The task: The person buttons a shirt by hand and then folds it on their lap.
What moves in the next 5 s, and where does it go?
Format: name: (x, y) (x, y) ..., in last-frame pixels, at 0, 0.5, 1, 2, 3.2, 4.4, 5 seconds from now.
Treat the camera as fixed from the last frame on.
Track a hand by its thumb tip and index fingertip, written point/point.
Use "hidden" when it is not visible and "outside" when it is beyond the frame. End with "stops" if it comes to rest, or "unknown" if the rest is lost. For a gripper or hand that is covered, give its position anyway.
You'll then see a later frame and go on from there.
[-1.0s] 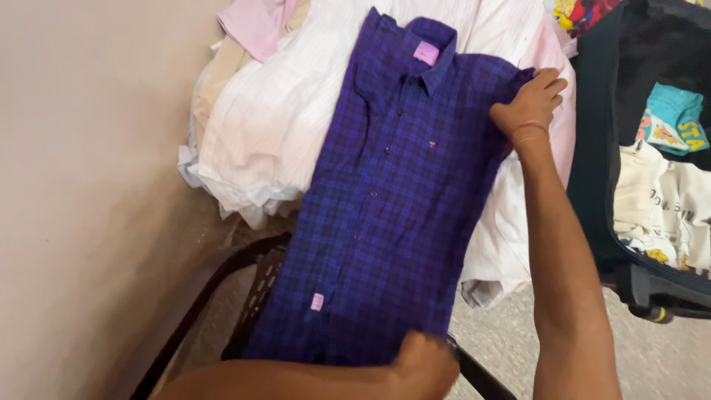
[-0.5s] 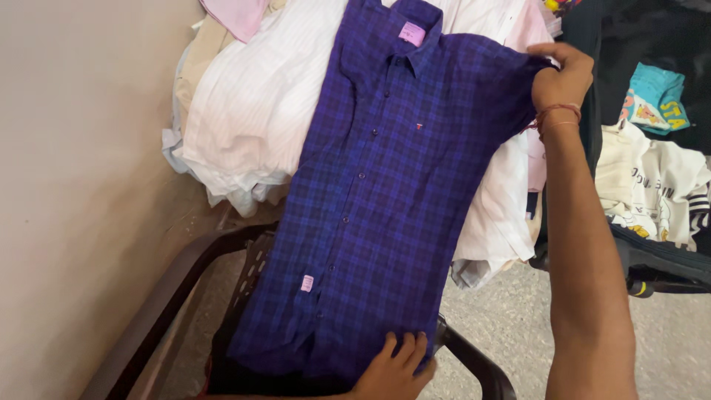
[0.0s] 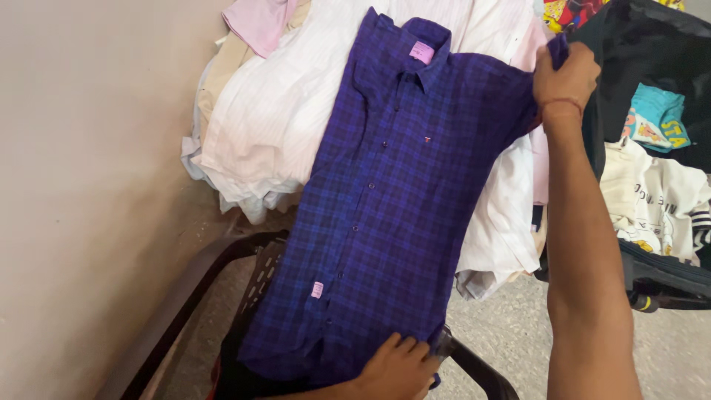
purple plaid shirt: (383, 200) (369, 195) (364, 187) (360, 205) (355, 215) (358, 231) (362, 239)
left hand: (427, 382)/(427, 368) (388, 380)/(391, 353) (350, 369)/(325, 364) (332, 240)/(325, 230) (284, 347)/(283, 322) outside/(278, 385) outside
right hand: (539, 51)/(558, 51) outside/(464, 4) (433, 44)/(438, 49) (401, 181)/(442, 156) (367, 381)/(363, 361) outside/(378, 392) outside

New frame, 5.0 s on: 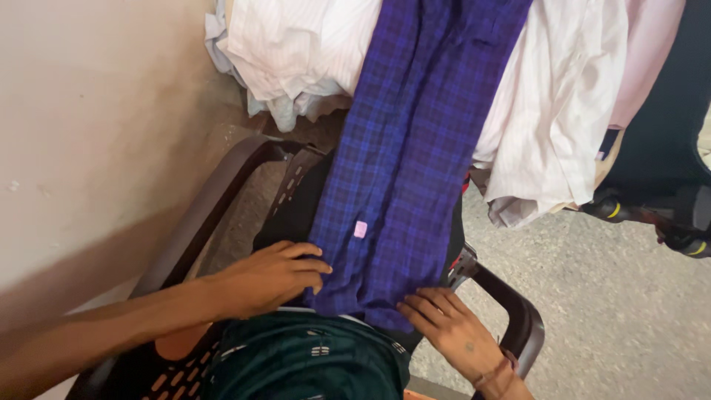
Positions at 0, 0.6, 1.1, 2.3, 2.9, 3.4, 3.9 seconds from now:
purple plaid shirt: (413, 128) (417, 119) (422, 105) (419, 114) (405, 175) (398, 195) (400, 190)
left hand: (296, 294)/(312, 290) (328, 258)/(342, 253) (360, 133)/(365, 126) (332, 221)/(327, 213) (308, 294)/(298, 287) (302, 312)/(293, 295) (281, 331)/(308, 306)
right hand: (424, 329)/(400, 304) (453, 282)/(428, 265) (458, 150)/(449, 140) (437, 240)/(458, 227) (428, 316)/(442, 305) (421, 344)/(426, 330) (419, 342)/(421, 321)

